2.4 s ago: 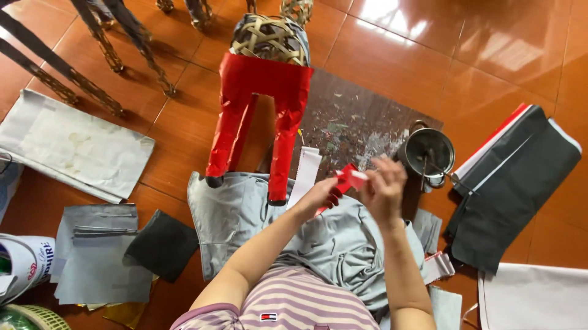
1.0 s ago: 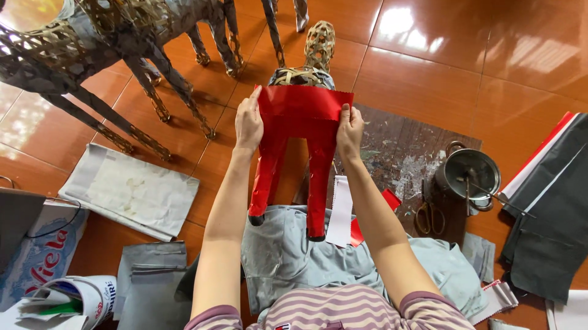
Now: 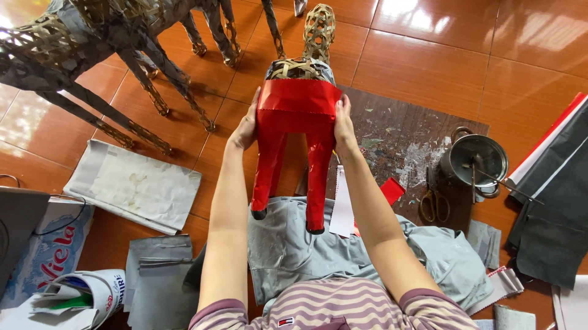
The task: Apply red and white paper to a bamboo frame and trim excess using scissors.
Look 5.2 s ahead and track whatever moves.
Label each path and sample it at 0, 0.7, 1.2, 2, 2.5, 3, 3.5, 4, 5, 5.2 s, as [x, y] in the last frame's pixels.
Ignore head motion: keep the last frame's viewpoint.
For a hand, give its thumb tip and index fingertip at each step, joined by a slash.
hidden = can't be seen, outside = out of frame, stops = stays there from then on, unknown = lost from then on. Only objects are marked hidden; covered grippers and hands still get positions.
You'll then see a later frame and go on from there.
wooden glue brush: [473, 182] [473, 182] [473, 182] [473, 182] [444, 174] [346, 189] [336, 222] [347, 232] [445, 169] [446, 151]
red paper strip with white back: [300, 95] [299, 93] [299, 96] [284, 90] stops
red paper strip with white back: [343, 205] [343, 205] [343, 205] [334, 200] [332, 210] [331, 208] [329, 204] [330, 201] [342, 214] [350, 203]
left hand: [254, 98]/[264, 91] [251, 101]/[262, 85] [253, 106]/[269, 103] [336, 235]/[334, 220] [325, 231]/[320, 224] [324, 227]/[319, 218] [328, 225]/[333, 221] [324, 214]/[334, 214] [333, 216]/[343, 216] [339, 199]/[351, 196]
right hand: [340, 101]/[344, 94] [340, 104]/[340, 86] [339, 108]/[336, 90] [416, 180]/[420, 173] [453, 206]/[448, 196] [362, 213]/[357, 206] [355, 258]/[351, 248] [366, 273]/[361, 263] [444, 196]/[448, 184] [382, 204]/[381, 188]

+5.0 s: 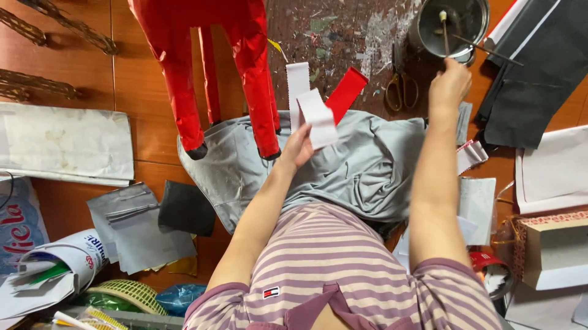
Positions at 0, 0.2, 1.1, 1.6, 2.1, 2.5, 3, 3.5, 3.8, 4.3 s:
bamboo horse frame with red paper legs: [207, 32] [207, 32] [207, 32] [207, 32] [207, 32] [207, 32] outside outside outside outside
wooden glue brush: [446, 39] [459, 20] stops
red paper strip with white back: [318, 117] [326, 106] outside outside outside outside outside outside outside [326, 44]
left hand: [309, 123]/[320, 118] [312, 104]/[325, 97] [140, 26]/[132, 25] outside outside outside outside [174, 50]/[169, 20] [207, 78]/[186, 38] [280, 29]/[262, 0]
right hand: [438, 72]/[444, 54] [364, 104]/[362, 84] outside outside outside outside outside [266, 45]/[257, 19] [264, 83]/[264, 25] [322, 52]/[328, 23]

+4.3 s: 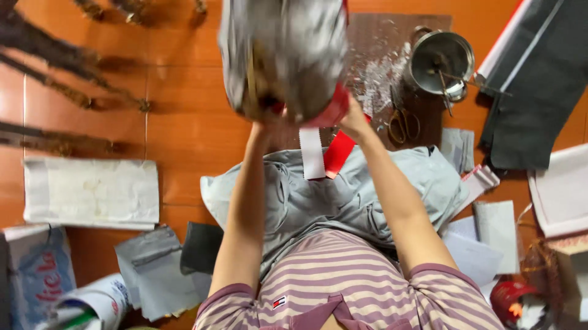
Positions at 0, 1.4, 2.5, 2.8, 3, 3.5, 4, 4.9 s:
bamboo horse frame with red paper legs: [285, 55] [313, 85] [219, 70] stops
wooden glue brush: [445, 92] [445, 92] [409, 83] [396, 119] [381, 132] [346, 164] [313, 193] hidden
red paper strip with white back: [326, 112] hidden [282, 134] stops
red paper strip with white back: [311, 153] [311, 153] [289, 162] [291, 160] stops
left hand: [286, 103]/[271, 83] [299, 118]/[293, 111] [292, 173]/[292, 167] [294, 175]/[300, 165] [296, 169]/[300, 166] [298, 172]/[304, 169] [292, 171]/[301, 168] [293, 174]/[302, 170]
right hand: [324, 117]/[327, 95] [334, 117]/[345, 103] [414, 100]/[412, 95] [407, 151]/[404, 140] [366, 195]/[361, 185] [309, 152]/[306, 145] [333, 210]/[328, 204] [310, 165]/[308, 145]

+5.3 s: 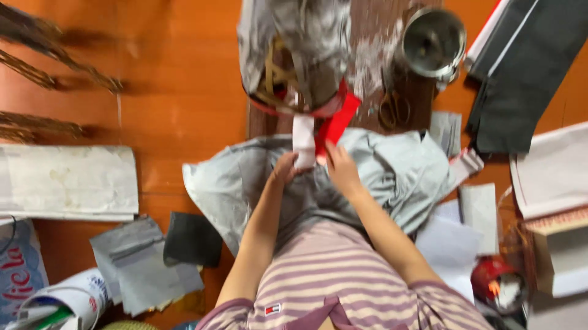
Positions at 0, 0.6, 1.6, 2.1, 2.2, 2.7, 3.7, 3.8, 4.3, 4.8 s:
wooden glue brush: hidden [448, 64] [423, 75] stops
red paper strip with white back: [304, 139] [303, 142] [315, 159] [278, 110] [286, 111] [273, 99] [284, 90] [285, 94] [297, 124] [285, 95]
left hand: [300, 152]/[310, 150] [294, 137]/[307, 135] [306, 164]/[305, 153] [227, 99]/[233, 92] [226, 84]/[235, 77] [235, 45]/[244, 51] [228, 38]/[245, 23] [230, 42]/[243, 24] [225, 63]/[229, 45] [292, 142]/[297, 144]
right hand: [329, 158]/[328, 143] [429, 84]/[446, 64] [327, 159]/[325, 144] [355, 109]/[354, 107] [354, 98]/[354, 96] [349, 77]/[344, 58] [352, 58]/[343, 46] [355, 59]/[352, 31] [358, 75]/[363, 42] [314, 153]/[313, 129]

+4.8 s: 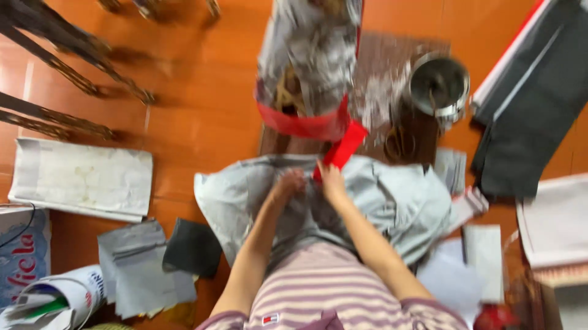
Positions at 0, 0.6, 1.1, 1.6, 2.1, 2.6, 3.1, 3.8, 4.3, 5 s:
wooden glue brush: [435, 110] [435, 110] [435, 110] [435, 110] [435, 110] [420, 93] [409, 114] [354, 156] [315, 186] [313, 147]
red paper strip with white back: [343, 148] [341, 155] [346, 164] [317, 178] [327, 176] [299, 163] [304, 160] stops
left hand: [297, 165]/[302, 168] [315, 168]/[314, 155] [321, 172]/[312, 171] [318, 168]/[313, 167] [311, 191]/[316, 184] [295, 169]/[294, 164] [297, 167]/[293, 159] [301, 170]/[304, 167] [300, 169]/[310, 168] [300, 168]/[310, 167]
right hand: [318, 179]/[319, 156] [350, 164]/[355, 144] [363, 166]/[369, 143] [344, 179]/[339, 153] [359, 153]/[365, 129] [399, 112]/[407, 102] [418, 145]/[414, 140] [320, 152]/[316, 147] [339, 207]/[334, 201] [333, 176]/[326, 161]

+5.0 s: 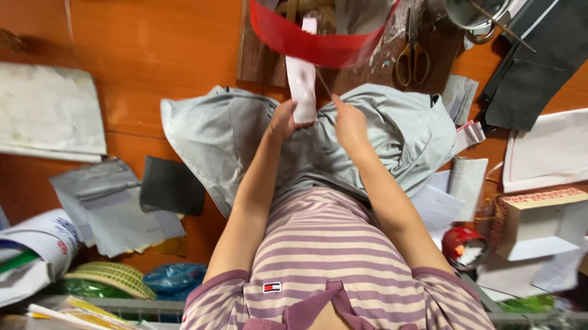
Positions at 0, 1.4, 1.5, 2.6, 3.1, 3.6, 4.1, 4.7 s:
wooden glue brush: [322, 82] [385, 88] [480, 45] [471, 33] stops
red paper strip with white back: [301, 87] [308, 91] [312, 100] [313, 111] [330, 93] [316, 15] [316, 20] [325, 19]
left hand: [296, 100]/[307, 97] [302, 101]/[313, 100] [300, 99]/[311, 97] [302, 110]/[316, 118] [276, 105]/[276, 91] outside outside outside
right hand: [341, 115]/[332, 96] [441, 85]/[447, 72] [466, 66]/[466, 55] [333, 127]/[328, 120] [390, 96]/[395, 92] [415, 24]/[405, 44] [399, 31]/[385, 24] [398, 33]/outside

